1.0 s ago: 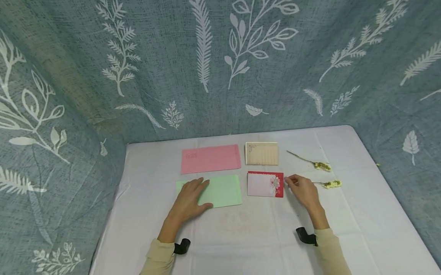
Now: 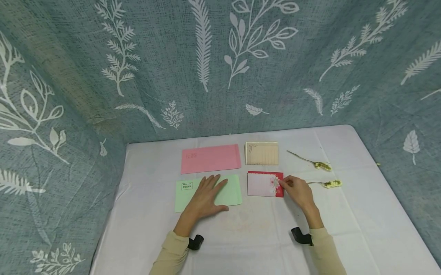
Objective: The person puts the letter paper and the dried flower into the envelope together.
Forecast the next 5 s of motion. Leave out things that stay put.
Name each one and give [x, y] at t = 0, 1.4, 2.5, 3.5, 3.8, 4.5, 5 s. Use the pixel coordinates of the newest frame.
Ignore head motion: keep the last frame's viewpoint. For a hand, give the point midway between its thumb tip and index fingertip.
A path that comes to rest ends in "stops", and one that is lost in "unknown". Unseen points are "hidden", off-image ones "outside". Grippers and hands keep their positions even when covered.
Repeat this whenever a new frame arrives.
left hand: [220, 192] [227, 189] [227, 188] [231, 190] [230, 192] [230, 189] [230, 188]
right hand: [271, 181] [253, 177] [232, 185] [227, 188] [227, 189] [228, 187] [235, 184]

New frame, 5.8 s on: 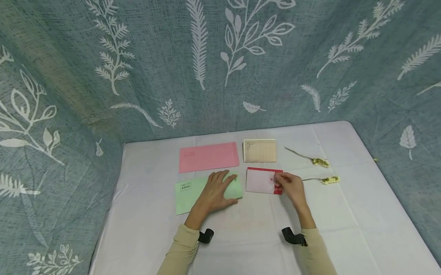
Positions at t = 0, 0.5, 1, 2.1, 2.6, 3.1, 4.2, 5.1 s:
red floral letter paper: [265, 180] [265, 180] [265, 180] [264, 179] [259, 176] [252, 180] [249, 183] [245, 183]
right hand: [265, 174] [273, 177] [272, 179] [269, 175] [264, 174] [257, 177] [254, 179] [250, 177]

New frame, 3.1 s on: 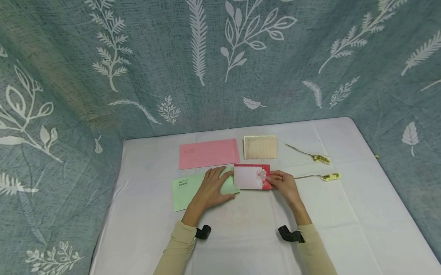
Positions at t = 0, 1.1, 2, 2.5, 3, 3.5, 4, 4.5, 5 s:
red floral letter paper: [252, 177] [249, 180] [245, 180] [241, 179] [241, 180] [241, 180] [240, 181] [239, 184] hidden
right hand: [258, 174] [255, 176] [250, 174] [244, 173] [241, 176] [237, 179] [234, 179] [233, 181] [229, 181]

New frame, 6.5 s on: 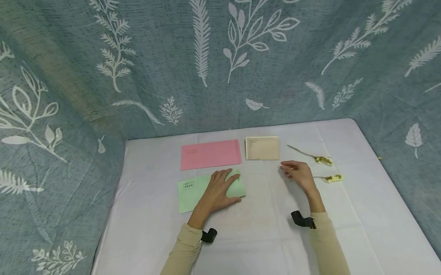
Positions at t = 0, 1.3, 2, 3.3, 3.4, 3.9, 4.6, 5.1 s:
yellow dried flower: [324, 177] [322, 178] [322, 181] [313, 181] [313, 182] [314, 178] [307, 166] [286, 174]
right hand: [272, 164] [325, 173] [325, 175] [310, 180] [312, 183] [315, 179] [310, 171] [291, 174]

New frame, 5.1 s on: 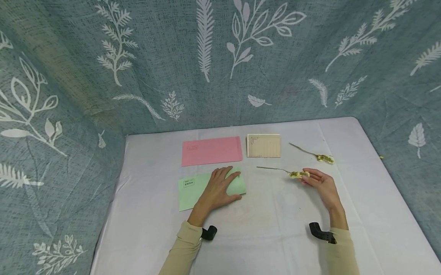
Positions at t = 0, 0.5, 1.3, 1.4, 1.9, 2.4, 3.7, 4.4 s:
yellow dried flower: [288, 172] [272, 177] [249, 180] [248, 181] [245, 182] [244, 182] [243, 183] hidden
right hand: [292, 172] [276, 173] [253, 174] [251, 174] [243, 174] [237, 176] [235, 178] [232, 181]

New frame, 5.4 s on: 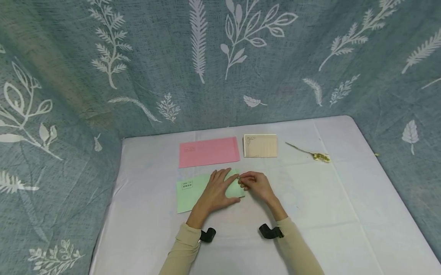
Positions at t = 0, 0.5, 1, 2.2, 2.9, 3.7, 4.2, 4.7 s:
left hand: [230, 186] [230, 187] [224, 165] [226, 150] stops
right hand: [232, 177] [237, 166] [237, 155] [227, 144] [226, 142] [232, 145] [247, 143] [262, 142]

